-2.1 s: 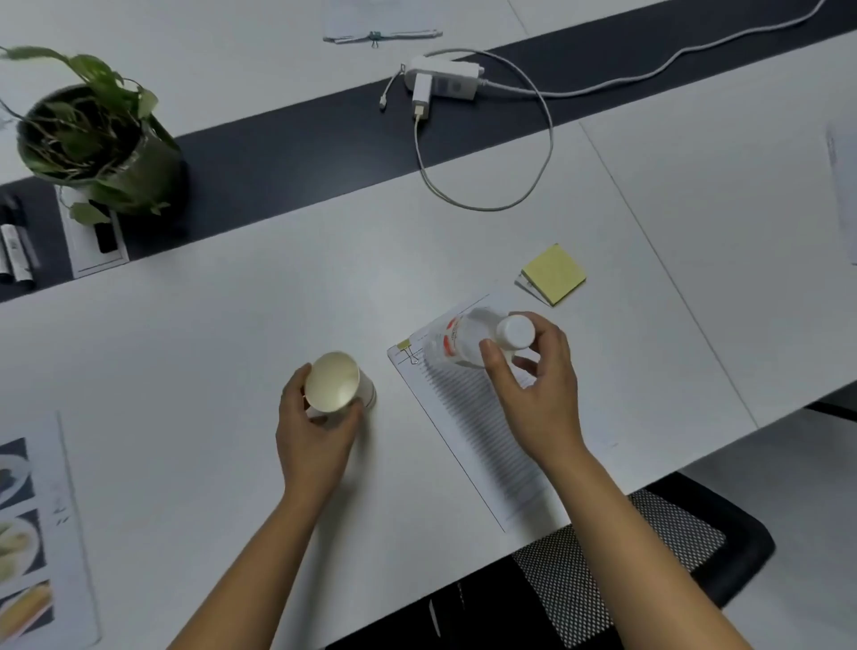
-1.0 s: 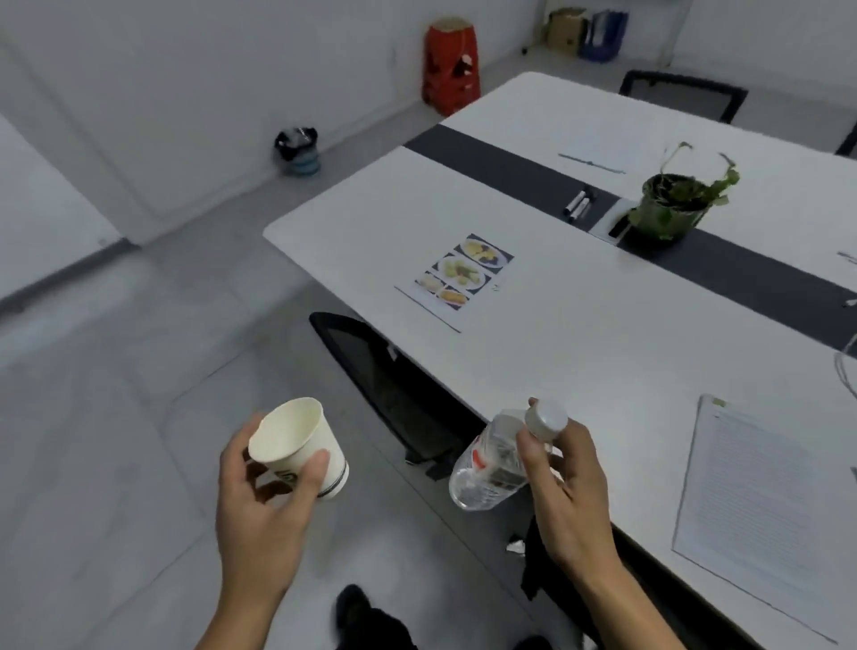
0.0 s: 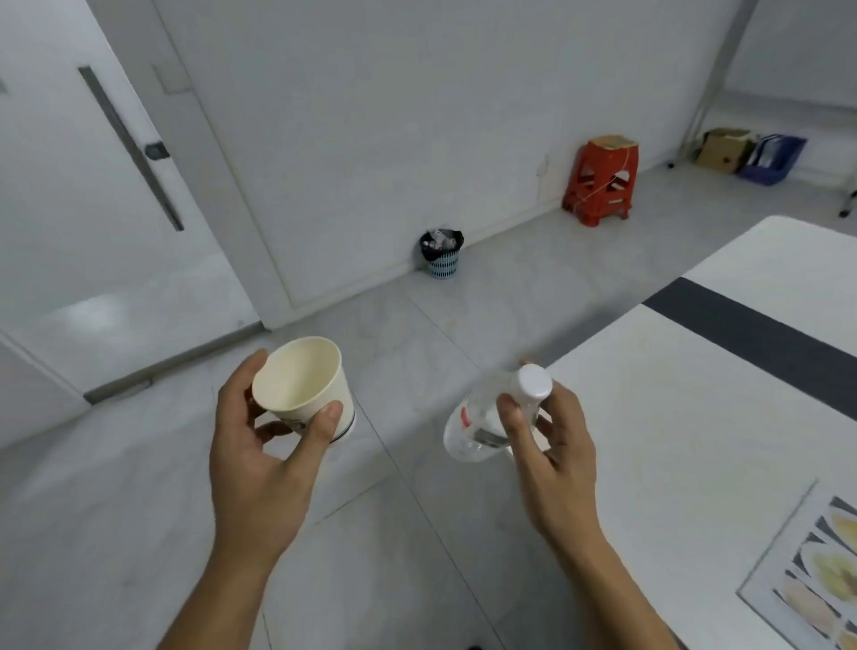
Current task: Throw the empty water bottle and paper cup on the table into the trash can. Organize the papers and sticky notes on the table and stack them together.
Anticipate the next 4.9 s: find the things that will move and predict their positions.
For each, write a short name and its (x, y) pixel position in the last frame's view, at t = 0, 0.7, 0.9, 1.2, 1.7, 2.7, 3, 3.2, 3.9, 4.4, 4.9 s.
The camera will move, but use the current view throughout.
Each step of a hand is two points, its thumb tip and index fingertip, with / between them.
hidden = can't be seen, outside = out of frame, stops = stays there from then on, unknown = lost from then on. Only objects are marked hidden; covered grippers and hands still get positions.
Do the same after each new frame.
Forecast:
white paper cup: (307, 389) (306, 142) (349, 140) (389, 135) (398, 131) (438, 233) (442, 250) (442, 242) hidden hidden hidden
clear plastic water bottle: (491, 418) (349, 139) (375, 129) (415, 124) (424, 107) (457, 194) (459, 202) (455, 197) (435, 228) stops
left hand: (335, 415)/(271, 354) (317, 148)/(293, 128) (357, 147)/(342, 126) (394, 141)/(384, 124) (402, 134)/(393, 125) (440, 235)/(437, 231) (444, 253)/(439, 248) (443, 244)/(438, 240) (432, 251)/(429, 250) (433, 166)/(432, 167) (426, 115)/(429, 114)
right hand: (513, 407)/(522, 369) (369, 152)/(377, 145) (394, 146)/(401, 139) (425, 138)/(431, 131) (434, 123)/(437, 117) (467, 207)/(470, 209) (469, 214)/(473, 217) (466, 210)/(470, 212) (450, 235)/(454, 245) (469, 163)/(475, 167) (450, 123)/(461, 124)

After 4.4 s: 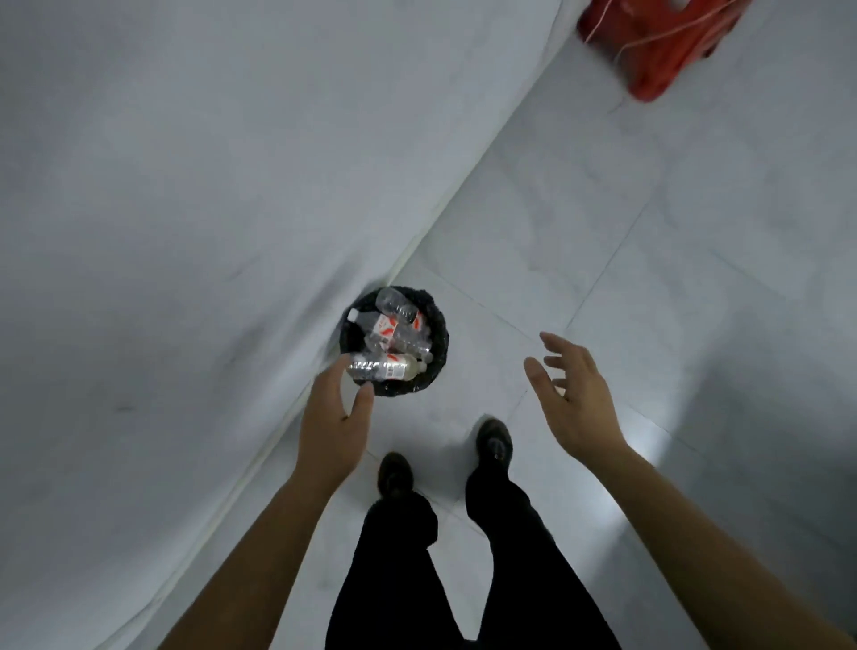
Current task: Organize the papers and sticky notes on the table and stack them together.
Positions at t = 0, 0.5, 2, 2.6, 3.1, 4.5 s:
left hand: (365, 384)/(349, 352) (297, 625)/(300, 509) outside unknown
right hand: (532, 360)/(541, 336) outside unknown

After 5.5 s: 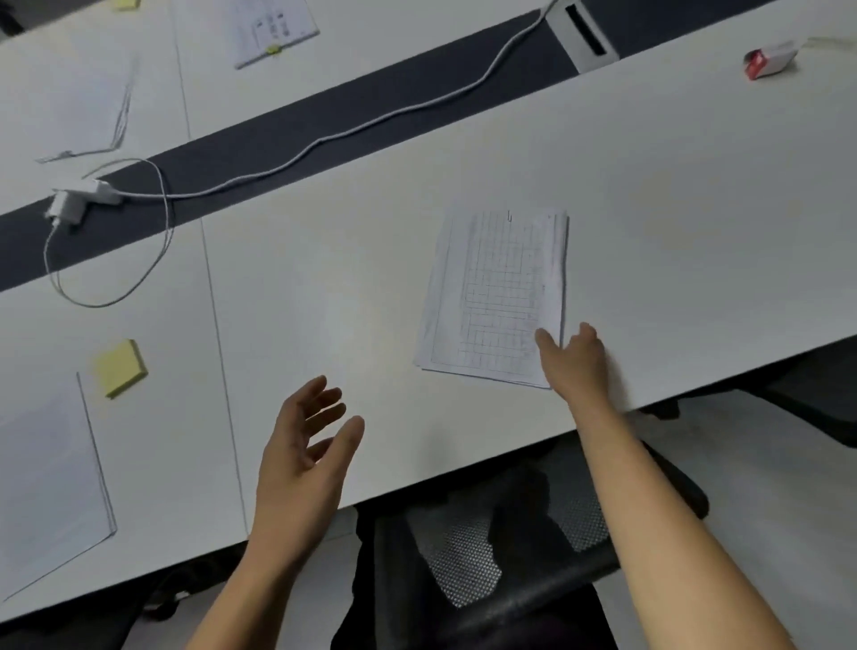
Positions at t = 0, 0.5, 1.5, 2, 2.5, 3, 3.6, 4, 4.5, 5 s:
papers with printed grid: (495, 295) (409, 347) (266, 363) (254, 379) (148, 397) outside outside outside outside outside
yellow sticky note pad: (119, 367) (119, 367) (131, 366) (145, 409) outside outside outside outside outside outside
left hand: (356, 420)/(329, 377) (169, 397)/(153, 355) (134, 385)/(130, 346) (162, 420)/(139, 390) outside outside outside outside outside outside
right hand: (535, 329)/(574, 326) (396, 400)/(453, 390) (280, 392)/(300, 380) (270, 403)/(289, 390) (167, 449)/(166, 418) outside outside outside outside outside

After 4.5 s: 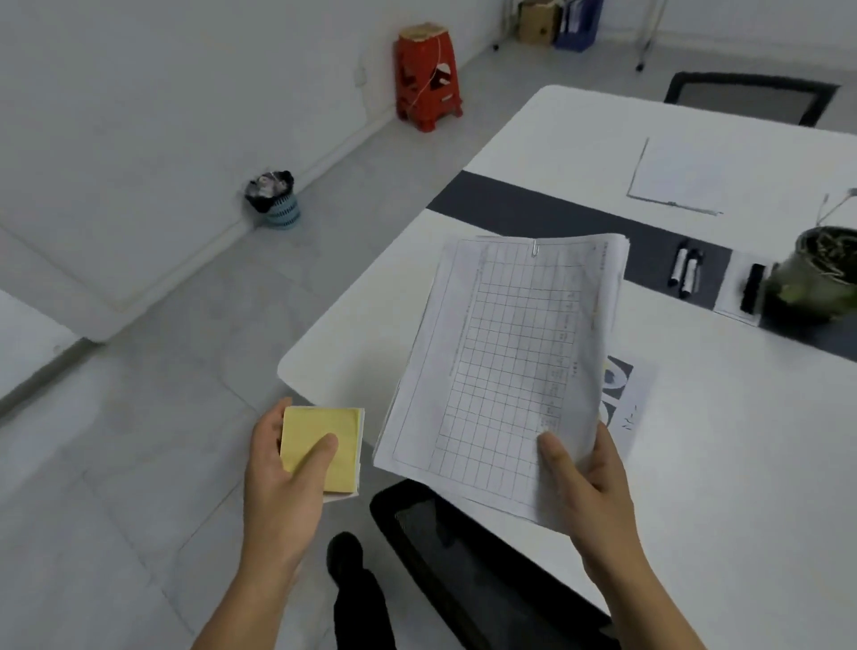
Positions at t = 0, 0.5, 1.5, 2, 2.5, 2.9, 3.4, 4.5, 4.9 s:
papers with printed grid: (509, 371) (441, 338) (400, 317) (387, 311) stops
yellow sticky note pad: (321, 450) (290, 299) (311, 240) (360, 245) (449, 316) (471, 305) stops
left hand: (325, 432)/(292, 395) (284, 293)/(287, 256) (306, 234)/(310, 206) (354, 236)/(363, 215) (372, 316)/(391, 302) (355, 317)/(377, 300) (369, 262)/(383, 251) (376, 610)/(426, 578) outside
right hand: (550, 434)/(560, 406) (425, 386)/(443, 374) (401, 331)/(419, 335) (392, 281)/(402, 288) (444, 317)/(447, 322) (454, 313)/(457, 315) (448, 279)/(474, 283) outside outside

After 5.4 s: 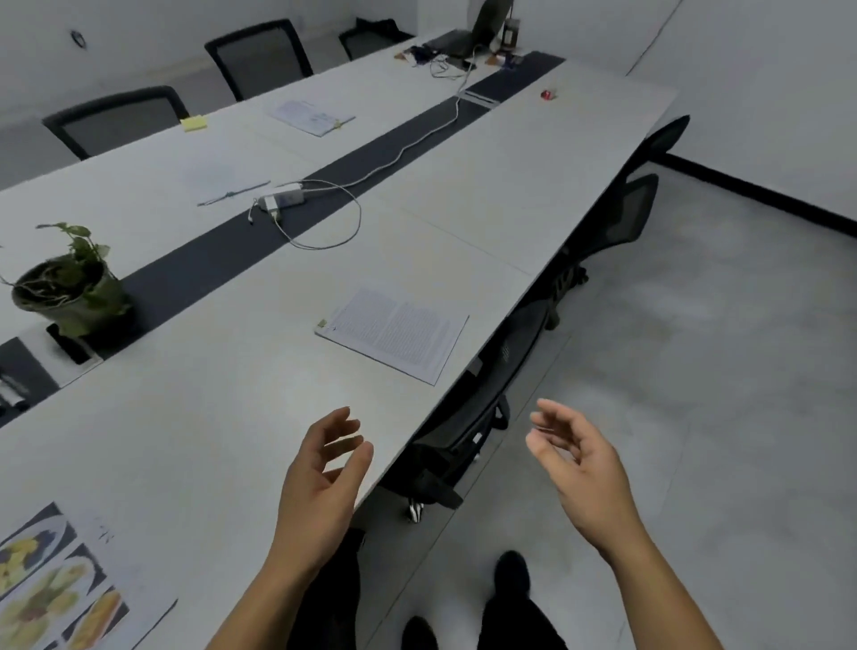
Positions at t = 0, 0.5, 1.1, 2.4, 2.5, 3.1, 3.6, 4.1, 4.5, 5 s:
text document with yellow binder clip: (394, 332) (394, 332) (361, 372) (274, 523) (276, 523) (302, 522) outside outside outside outside
papers with food photos: (60, 590) (60, 590) (60, 590) (102, 601) (130, 603) outside outside hidden hidden hidden
left hand: (364, 444)/(351, 409) (336, 377)/(314, 360) (342, 374)/(311, 362) (98, 644)/outside (129, 642)/outside outside outside unknown
right hand: (530, 442)/(532, 410) (419, 320)/(417, 306) (374, 359)/(398, 323) (291, 503)/(310, 491) (300, 496)/(312, 488) (335, 481)/(327, 480) (183, 607)/(169, 596) outside outside outside

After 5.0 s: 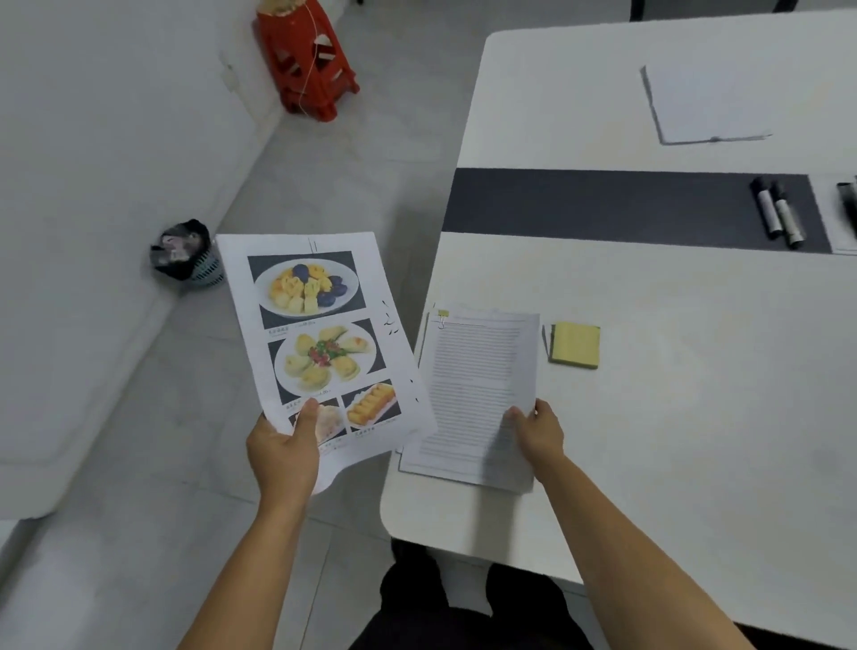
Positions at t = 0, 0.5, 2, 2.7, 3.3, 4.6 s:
papers with food photos: (325, 352) (462, 371) (493, 382) (493, 382) (493, 382) hidden
left hand: (314, 401)/(303, 391) (416, 392)/(417, 380) (370, 415)/(348, 384) (52, 344)/(38, 320) (207, 139)/(202, 120) outside
right hand: (515, 409)/(526, 407) (505, 415)/(507, 399) (500, 421)/(526, 392) (206, 335)/(241, 293) (320, 172)/(343, 150) outside

